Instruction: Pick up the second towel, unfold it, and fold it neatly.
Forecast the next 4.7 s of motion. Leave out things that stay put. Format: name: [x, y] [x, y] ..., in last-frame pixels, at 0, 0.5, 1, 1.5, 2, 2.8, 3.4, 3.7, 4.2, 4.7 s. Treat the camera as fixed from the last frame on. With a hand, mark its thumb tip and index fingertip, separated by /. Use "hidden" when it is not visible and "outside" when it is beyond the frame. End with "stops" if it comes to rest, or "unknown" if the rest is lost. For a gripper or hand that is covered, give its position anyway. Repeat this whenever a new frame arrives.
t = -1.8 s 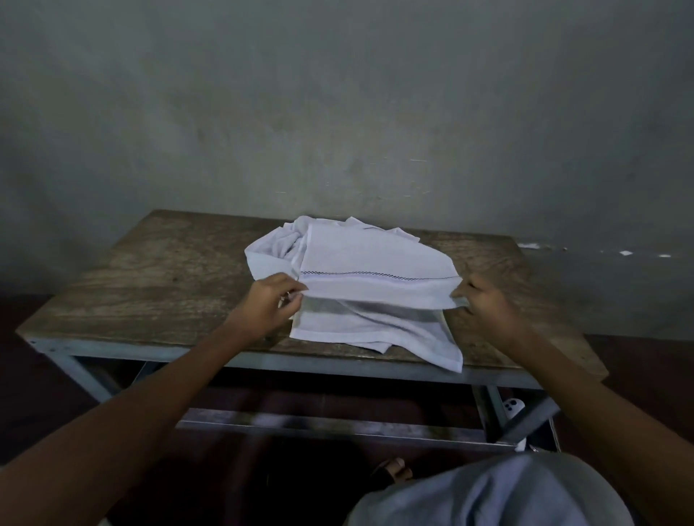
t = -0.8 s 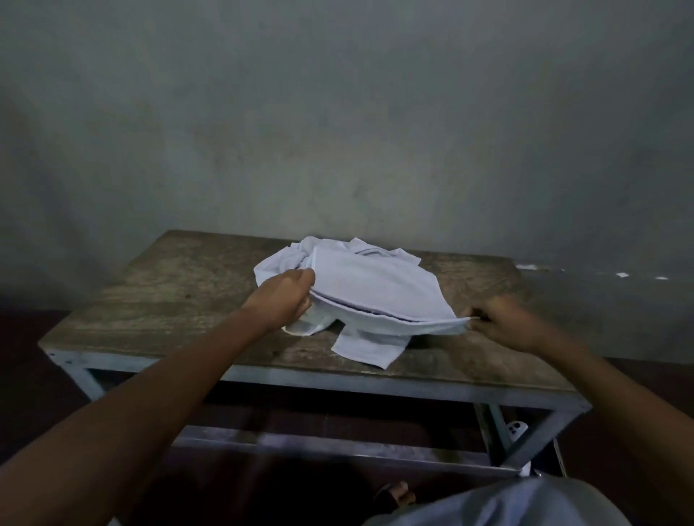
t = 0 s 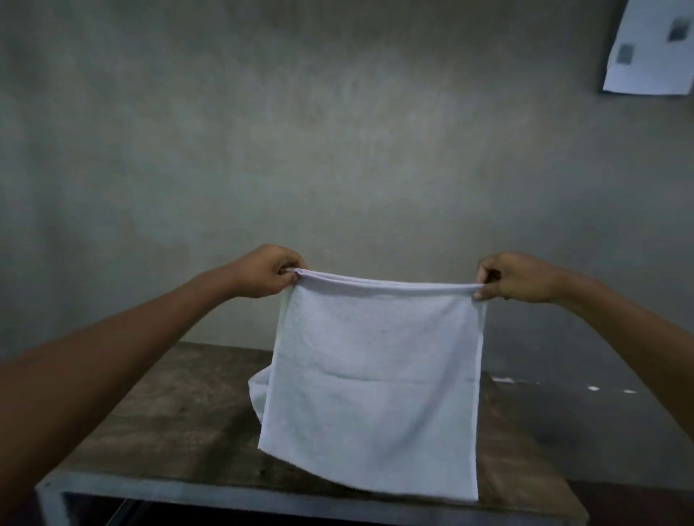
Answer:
white towel with blue checkered stripe: [377, 382] [383, 388] [369, 411] [365, 433] [366, 433] [397, 324] [385, 446] [383, 447] [380, 450] [386, 451]
left hand: [291, 272]/[302, 274] [300, 322]/[299, 328] [305, 357]/[310, 352] [297, 463]/[304, 448] [295, 462]/[296, 464] [320, 289]/[323, 288] [317, 397]/[319, 401] [333, 392]/[332, 389] [352, 449]/[332, 421] [359, 433]/[344, 412]
right hand: [475, 299]/[482, 293] [476, 338]/[479, 343] [449, 374]/[442, 371] [452, 463]/[440, 455] [442, 471]/[437, 458] [475, 307]/[484, 312] [456, 409]/[456, 419] [438, 409]/[441, 409] [422, 451]/[434, 428] [450, 433]/[449, 434]

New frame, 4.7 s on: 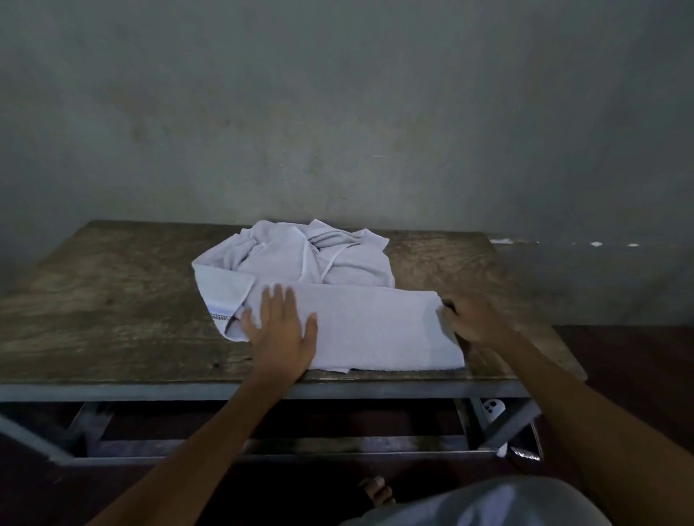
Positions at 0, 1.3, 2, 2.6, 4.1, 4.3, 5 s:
white towel with blue checkered stripe: [363, 328] [318, 313] [314, 323] [319, 325] [445, 310] [447, 330] [435, 326]
left hand: [329, 315]/[309, 291] [314, 312]/[303, 327] [265, 346]/[252, 345] [274, 347]/[260, 357] [408, 259]/[407, 263] [413, 284]/[413, 288] [421, 303]/[405, 284]
right hand: [440, 303]/[437, 303] [337, 254]/[317, 252] [274, 292]/[271, 286] [279, 298]/[260, 285] [483, 263]/[483, 272] [474, 289]/[478, 299] [444, 307]/[453, 283]

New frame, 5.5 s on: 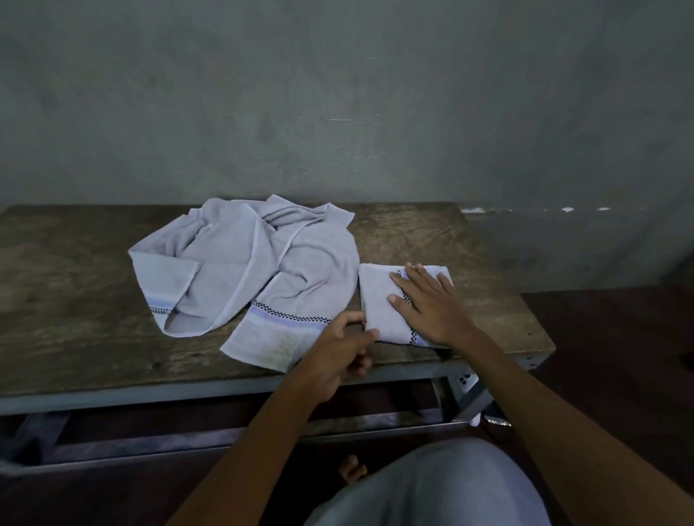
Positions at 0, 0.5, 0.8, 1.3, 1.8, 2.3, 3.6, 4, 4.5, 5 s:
white towel with blue checkered stripe: [403, 305] [403, 305] [403, 305] [403, 305] [403, 305] [403, 305] [403, 305] [403, 305] [396, 299] outside
left hand: [382, 332]/[375, 320] [379, 332]/[372, 330] [382, 332]/[380, 347] [369, 291]/[381, 291] [439, 289]/[436, 266] [441, 286]/[433, 265] [401, 301]/[391, 272] [378, 299]/[358, 277] [359, 285]/[343, 265] outside
right hand: [393, 296]/[394, 270] [394, 294]/[393, 271] [395, 294]/[393, 272] [430, 270]/[422, 261] [451, 332]/[449, 331] [446, 335]/[448, 330] [415, 291]/[418, 277] [429, 296]/[441, 293] [419, 279]/[419, 279] outside/[23, 217]

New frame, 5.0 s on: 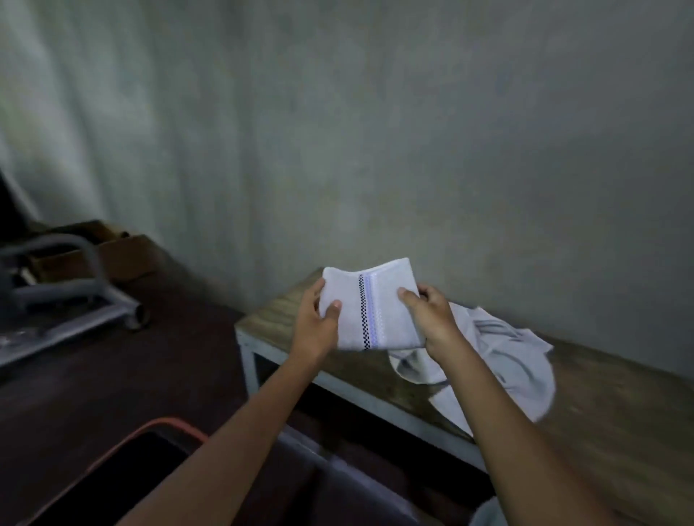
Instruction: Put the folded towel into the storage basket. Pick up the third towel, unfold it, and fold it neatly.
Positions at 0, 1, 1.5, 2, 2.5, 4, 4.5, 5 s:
white towel with blue checkered stripe: [370, 308] outside outside outside outside hidden hidden hidden
white towel with blue checkered stripe: [447, 345] [447, 345] [447, 345] [447, 345] [447, 345] [447, 345] [427, 337] [431, 336]
left hand: [337, 303]/[324, 283] outside outside outside [64, 515]/outside [411, 358]/[401, 351] [416, 335]/[419, 331] [425, 319]/[421, 315]
right hand: [399, 289]/[404, 288] outside outside outside [101, 487]/[103, 462] [453, 374]/[456, 371] [439, 339]/[439, 344] [433, 314]/[435, 321]

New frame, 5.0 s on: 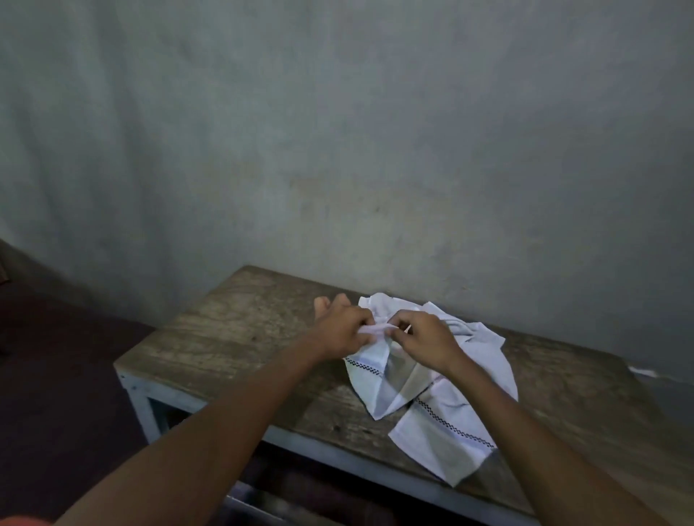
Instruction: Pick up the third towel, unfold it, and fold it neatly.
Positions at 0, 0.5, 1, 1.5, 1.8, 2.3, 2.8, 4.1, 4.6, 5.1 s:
white towel with blue checkered stripe: [385, 356] [427, 324] [429, 412] [427, 419] [443, 402] [441, 365] [479, 255] [532, 197] [469, 439] [431, 456]
left hand: [376, 334]/[370, 328] [416, 288]/[394, 269] [510, 290]/[514, 293] [488, 300]/[486, 308] [391, 330]/[391, 318] [348, 241]/[333, 244] outside outside [358, 272]/[345, 278] [347, 377]/[342, 383]
right hand: [386, 328]/[389, 337] [539, 236]/[550, 245] [530, 261]/[538, 267] [531, 272]/[538, 278] [607, 266]/[620, 277] [670, 200]/[674, 209] outside outside [687, 329]/outside [543, 421]/[543, 434]

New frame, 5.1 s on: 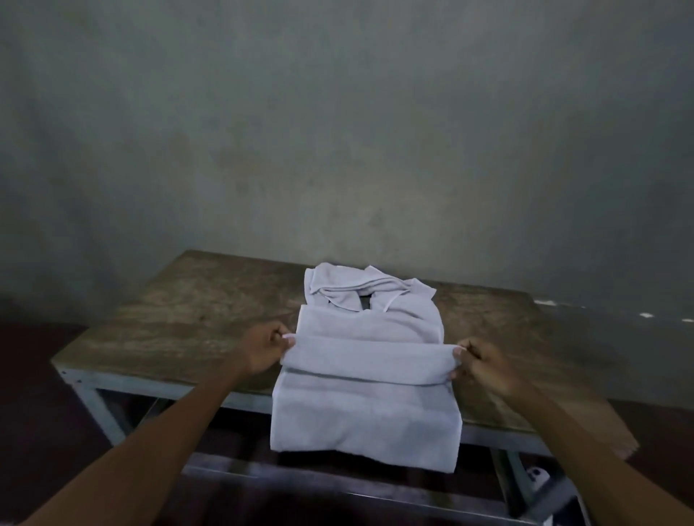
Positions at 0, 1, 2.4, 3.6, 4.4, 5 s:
white towel with blue checkered stripe: [369, 390] [363, 375] [365, 342] [383, 287] [400, 300] [393, 375]
left hand: [291, 337]/[287, 343] [302, 298]/[303, 300] [276, 246]/[279, 237] [258, 161]/[262, 162] [305, 190]/[306, 182] [291, 380]/[295, 372]
right hand: [457, 347]/[457, 357] [430, 314]/[427, 315] [456, 259]/[459, 256] [531, 191]/[518, 166] [525, 209]/[534, 211] [504, 397]/[516, 393]

